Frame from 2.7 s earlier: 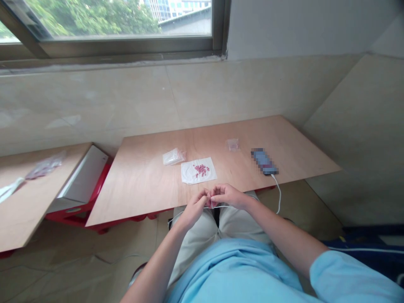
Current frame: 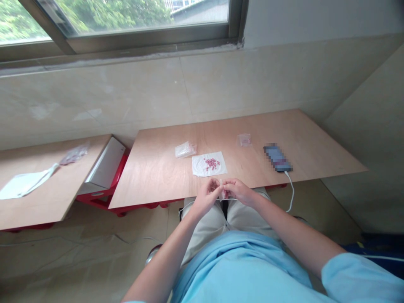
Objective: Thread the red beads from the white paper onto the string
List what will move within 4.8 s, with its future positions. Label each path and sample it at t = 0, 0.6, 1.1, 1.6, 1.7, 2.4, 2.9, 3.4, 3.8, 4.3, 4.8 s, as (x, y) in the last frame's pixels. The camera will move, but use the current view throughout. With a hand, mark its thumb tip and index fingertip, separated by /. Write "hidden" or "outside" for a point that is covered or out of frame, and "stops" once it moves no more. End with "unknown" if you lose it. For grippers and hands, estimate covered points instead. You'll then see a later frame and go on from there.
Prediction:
small clear plastic bag: (224, 193) (225, 187) (217, 189) (221, 187) (220, 184) (219, 186) (219, 184) (219, 186) (221, 185) (220, 185) (217, 187)
left hand: (224, 188)/(221, 186) (229, 195)/(225, 180) (221, 184)/(222, 181) (223, 184)/(226, 182) (221, 183)/(225, 182) (224, 186)/(224, 180) (225, 188)/(223, 178) (228, 193)/(223, 177) (226, 197)/(221, 179) (223, 197)/(221, 180) (225, 191)/(223, 179)
right hand: (222, 189)/(225, 192) (225, 185)/(229, 189) (225, 184)/(224, 180) (227, 181)/(225, 177) (226, 182)/(225, 180) (226, 187)/(228, 187) (225, 185)/(225, 184) (228, 187)/(226, 189) (229, 185)/(229, 188) (228, 184)/(229, 187) (222, 191)/(222, 191)

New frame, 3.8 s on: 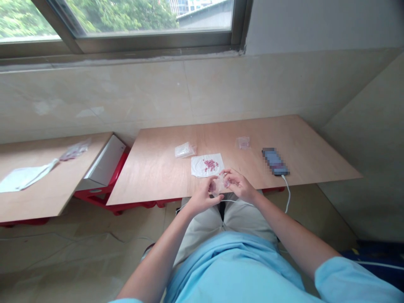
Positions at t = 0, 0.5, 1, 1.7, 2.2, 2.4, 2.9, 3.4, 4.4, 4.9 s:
small clear plastic bag: (218, 185) (218, 185) (215, 187) (217, 189) (217, 189) (209, 186) (194, 162) (200, 159) (184, 147) hidden
left hand: (223, 197)/(219, 179) (220, 197)/(219, 181) (222, 191)/(221, 180) (221, 187)/(219, 180) (218, 183)/(219, 179) (210, 179)/(210, 174) (200, 165)/(200, 161) (203, 167)/(206, 162) (185, 143)/(187, 139) (187, 152)/(188, 144)
right hand: (226, 185)/(226, 188) (225, 185)/(226, 187) (219, 191)/(219, 191) (220, 187)/(221, 185) (220, 183)/(219, 174) (222, 178)/(222, 170) (208, 170)/(210, 157) (205, 169)/(207, 155) (205, 170)/(206, 156) (214, 155)/(214, 148)

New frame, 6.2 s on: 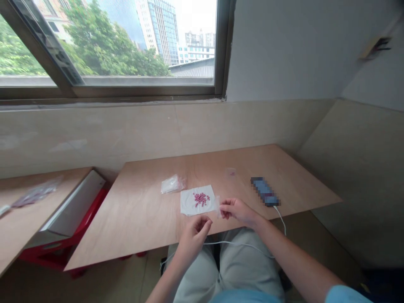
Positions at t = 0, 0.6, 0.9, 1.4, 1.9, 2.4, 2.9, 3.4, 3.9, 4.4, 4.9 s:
small clear plastic bag: (219, 206) (215, 247) (215, 246) (217, 241) (218, 248) (219, 245) (223, 238) (220, 238) (198, 224) (190, 199) (193, 197)
left hand: (211, 221)/(211, 228) (217, 236)/(215, 252) (214, 240)/(216, 250) (221, 240)/(223, 252) (218, 243)/(221, 254) (217, 243)/(219, 251) (225, 250)/(220, 227) (225, 248)/(221, 229) (202, 222)/(200, 212) (193, 205)/(193, 197) (194, 205)/(196, 196)
right hand: (221, 209)/(222, 212) (214, 248)/(213, 251) (216, 243)/(217, 247) (219, 240)/(222, 243) (217, 246)/(222, 248) (220, 243)/(223, 246) (223, 235)/(226, 240) (225, 232)/(232, 239) (225, 215)/(224, 210) (199, 207)/(200, 189) (199, 206)/(201, 190)

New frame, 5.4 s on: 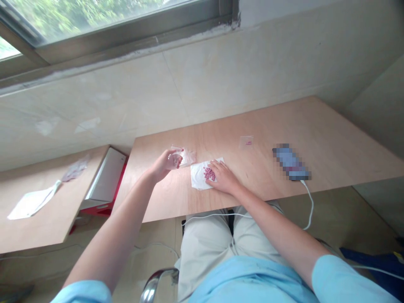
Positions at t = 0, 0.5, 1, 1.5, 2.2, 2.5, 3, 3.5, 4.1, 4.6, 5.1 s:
small clear plastic bag: (246, 141) (246, 141) (246, 141) (246, 140) (237, 162) (228, 225) (225, 219) (226, 217) (233, 213) (204, 199) (195, 187)
left hand: (177, 152)/(184, 151) (183, 160)/(182, 150) (188, 160)/(188, 150) (189, 161)/(182, 147) (208, 183)/(212, 181) (228, 217)/(227, 225) (224, 218)/(225, 227) (225, 221)/(223, 213) (228, 221)/(224, 199) (197, 197)/(204, 188) (203, 193)/(201, 181)
right hand: (207, 181)/(207, 166) (206, 180)/(205, 167) (206, 176)/(205, 163) (245, 138)/(244, 134) (239, 166)/(238, 167) (223, 227)/(225, 226) (223, 220)/(227, 220) (224, 218)/(228, 222) (229, 208)/(233, 212) (230, 202)/(233, 206) (223, 193)/(222, 188)

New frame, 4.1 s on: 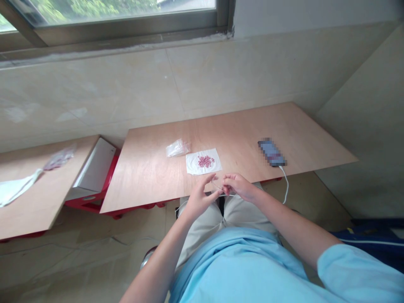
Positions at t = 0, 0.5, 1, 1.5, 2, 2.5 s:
small clear plastic bag: (224, 189) (199, 179) (191, 169) (192, 156) (189, 150) (177, 146)
left hand: (221, 191)/(217, 175) (195, 173)/(200, 168) (199, 171)/(197, 163) (194, 166)/(196, 159) (190, 148)/(193, 149) (180, 148)/(178, 142)
right hand: (221, 182)/(225, 186) (222, 176)/(224, 182) (216, 175)/(215, 171) (199, 168)/(198, 153) (200, 166)/(199, 152) (210, 158)/(208, 150)

